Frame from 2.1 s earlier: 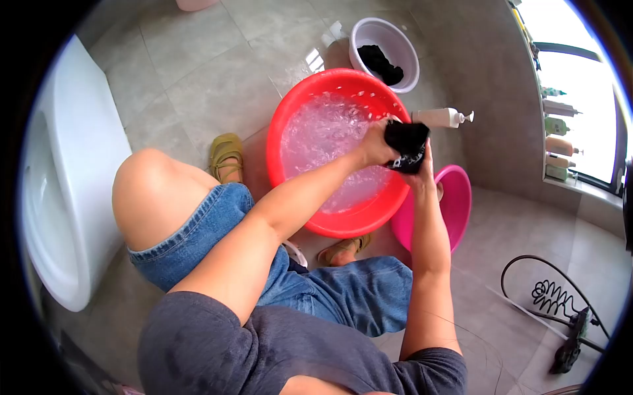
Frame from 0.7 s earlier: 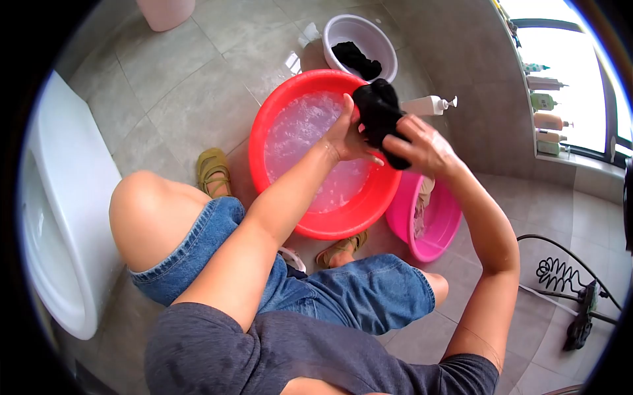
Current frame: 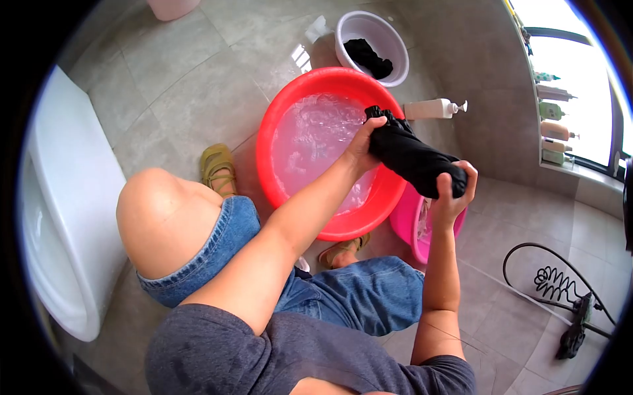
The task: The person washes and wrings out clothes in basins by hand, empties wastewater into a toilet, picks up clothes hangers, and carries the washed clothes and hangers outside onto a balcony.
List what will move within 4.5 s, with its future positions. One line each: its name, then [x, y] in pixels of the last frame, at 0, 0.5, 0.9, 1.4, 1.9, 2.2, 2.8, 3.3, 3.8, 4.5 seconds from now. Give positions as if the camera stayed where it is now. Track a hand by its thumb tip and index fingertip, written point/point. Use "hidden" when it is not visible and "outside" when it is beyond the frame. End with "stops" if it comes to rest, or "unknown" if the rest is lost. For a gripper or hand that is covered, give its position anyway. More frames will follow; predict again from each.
black garment: [413, 158] [405, 145] [398, 143] [371, 153] [412, 40] [388, 96] stops
red plastic basin: [331, 153] [331, 153] [331, 153] [331, 153] [331, 153] [341, 163] [336, 152] [326, 150] [258, 136] hidden
left hand: [384, 118]/[401, 123] [444, 197]/[452, 185] [439, 190]/[438, 188] [415, 190]/[417, 185] [379, 76]/[380, 40] [301, 112]/[285, 91] [279, 144]/[274, 143] [243, 147]/[238, 143] [86, 212]/[93, 203] [49, 283]/[47, 266]
right hand: [439, 172]/[457, 164] [418, 113]/[407, 122] [385, 117]/[388, 125] [359, 130]/[362, 134] [443, 53]/[451, 57] [402, 158]/[420, 150] [394, 165]/[402, 167] [408, 140]/[413, 141] [451, 24]/[452, 31] unknown

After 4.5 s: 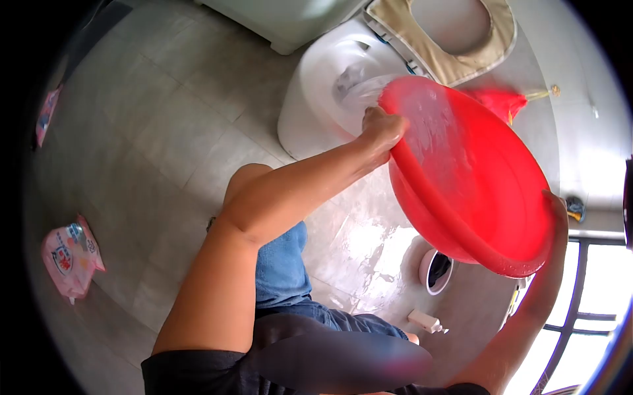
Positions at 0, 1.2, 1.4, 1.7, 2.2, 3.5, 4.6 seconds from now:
red plastic basin: [465, 178] [471, 139] [474, 136] [468, 153] [430, 178] [475, 133] [501, 144]
left hand: [407, 126]/[407, 121] [383, 107]/[392, 108] [382, 113]/[390, 112] [407, 86]/[411, 88] [419, 117]/[416, 109] [374, 88]/[374, 97] [417, 106]/[423, 111]
right hand: [544, 200]/[539, 202] [569, 113]/[563, 111] [566, 105]/[559, 103] [548, 170]/[539, 167] [470, 225]/[473, 223] [567, 86]/[564, 90] [596, 130]/[592, 128]

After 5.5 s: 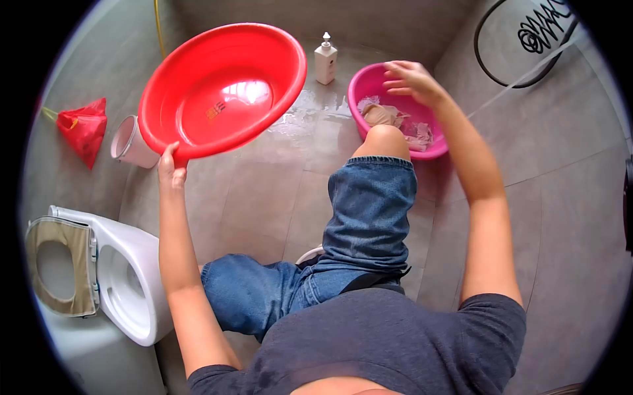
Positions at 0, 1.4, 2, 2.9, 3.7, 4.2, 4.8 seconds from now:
red plastic basin: [223, 92] [404, 77] [395, 81] [388, 120] [390, 118] [384, 117] [374, 120]
pink plastic basin: [399, 111] [365, 116] [314, 123] [265, 156] [274, 155] [265, 171] [265, 171]
beige bra: [382, 116] [382, 116] [382, 116] [382, 116] [382, 116] [382, 116] [250, 182]
left hand: [176, 143]/[174, 139] [337, 111]/[342, 112] [258, 137]/[264, 136] [205, 193]/[211, 194] [214, 195]/[217, 195] [250, 188]/[242, 171] [296, 209]/[278, 198]
right hand: [384, 62]/[384, 65] [431, 126]/[424, 128] [420, 123]/[415, 126] [401, 155]/[401, 156] [397, 147]/[396, 149] [396, 133]/[397, 134] [266, 189]/[253, 168]

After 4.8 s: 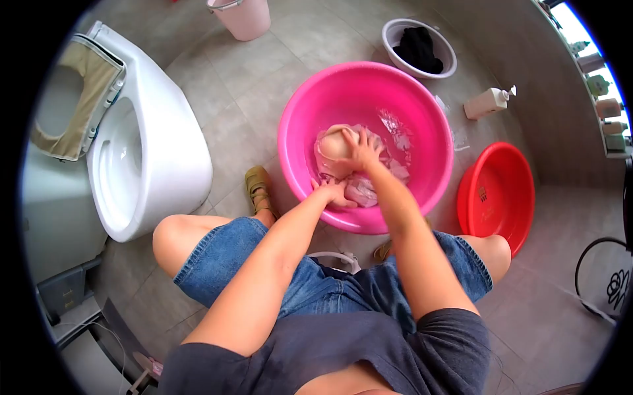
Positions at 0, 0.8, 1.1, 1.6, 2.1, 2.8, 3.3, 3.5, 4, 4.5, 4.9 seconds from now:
beige bra: [336, 148] [339, 133] [337, 123] [363, 115] [342, 129] [335, 106] [336, 136] [340, 137] [326, 104] [334, 123] [328, 132]
left hand: [356, 209]/[345, 179] [339, 126]/[360, 137] [342, 131]/[354, 134] [361, 153]/[348, 135] [335, 140]/[338, 138] [339, 109]/[350, 117] [335, 144]/[333, 145] [329, 130]/[346, 142] [344, 119]/[350, 115] [324, 122]/[334, 130] [325, 138]/[331, 141]
right hand: [341, 162]/[346, 131] [345, 161]/[338, 141] [333, 140]/[337, 132] [388, 134]/[392, 135] [362, 145]/[364, 147] [341, 119]/[351, 120] [355, 149]/[355, 139] [354, 152]/[355, 146] [333, 122]/[347, 111] [365, 118]/[374, 122] [348, 145]/[352, 136]

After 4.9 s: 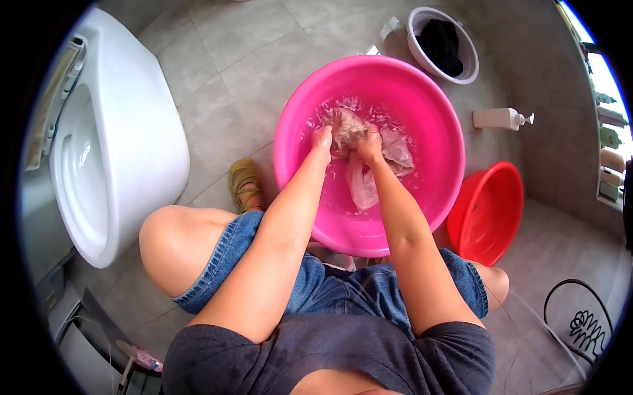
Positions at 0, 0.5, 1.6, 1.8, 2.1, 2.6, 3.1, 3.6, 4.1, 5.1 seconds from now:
beige bra: [346, 130] [354, 124] [367, 138] [390, 141] [424, 128] [371, 130] [373, 157] [390, 141] [396, 133] [412, 144]
light pink garment: [376, 170] [376, 170] [376, 170] [376, 170] [371, 147] [370, 190] [358, 185] stops
left hand: [331, 124]/[336, 127] [337, 106]/[338, 107] [362, 120]/[372, 125] [360, 117]/[358, 115] [376, 147]/[357, 119] [356, 191]/[359, 188] [362, 121]/[350, 119] [368, 113]/[379, 116] [369, 123]/[366, 114] [394, 103]/[410, 116]
right hand: [356, 137]/[360, 125] [370, 118]/[373, 113] [380, 120]/[375, 125] [415, 121]/[411, 122] [449, 111]/[442, 108] [376, 139]/[385, 123] [374, 149]/[374, 145] [370, 141]/[381, 129] [412, 122]/[411, 124] [423, 138]/[413, 131]

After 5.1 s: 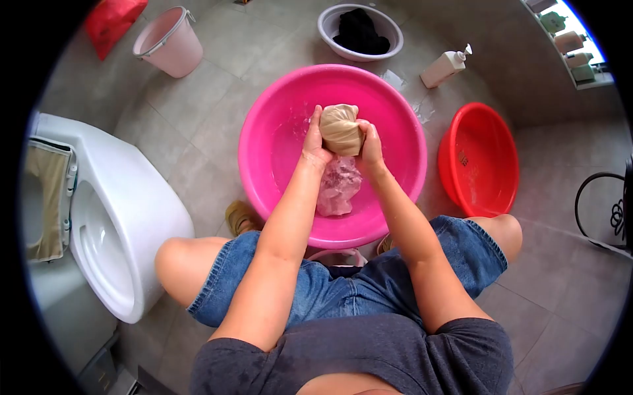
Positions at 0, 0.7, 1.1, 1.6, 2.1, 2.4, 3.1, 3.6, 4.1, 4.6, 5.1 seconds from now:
beige bra: [341, 129] [357, 131] [331, 136] [335, 138] [379, 125] [479, 134] [469, 152] stops
light pink garment: [338, 186] [338, 186] [338, 186] [338, 186] [338, 186] [334, 178] [319, 174] [316, 147] [325, 152] [306, 165] [329, 144]
left hand: [319, 105]/[341, 108] [359, 112]/[344, 105] [319, 110]/[349, 116] [332, 127]/[342, 130] [355, 123]/[340, 115] [321, 188]/[316, 162] [306, 155]/[301, 154] [298, 135]/[320, 138] [298, 140]/[301, 142] [298, 142]/[317, 148] [310, 128]/[326, 132]
right hand: [361, 121]/[350, 120] [367, 123]/[368, 118] [342, 146]/[344, 139] [350, 125]/[347, 140] [418, 123]/[403, 116] [492, 157]/[476, 141] [326, 174]/[328, 165] [299, 169]/[302, 154] [335, 151]/[339, 137] [304, 156]/[307, 153] [329, 131]/[332, 134]

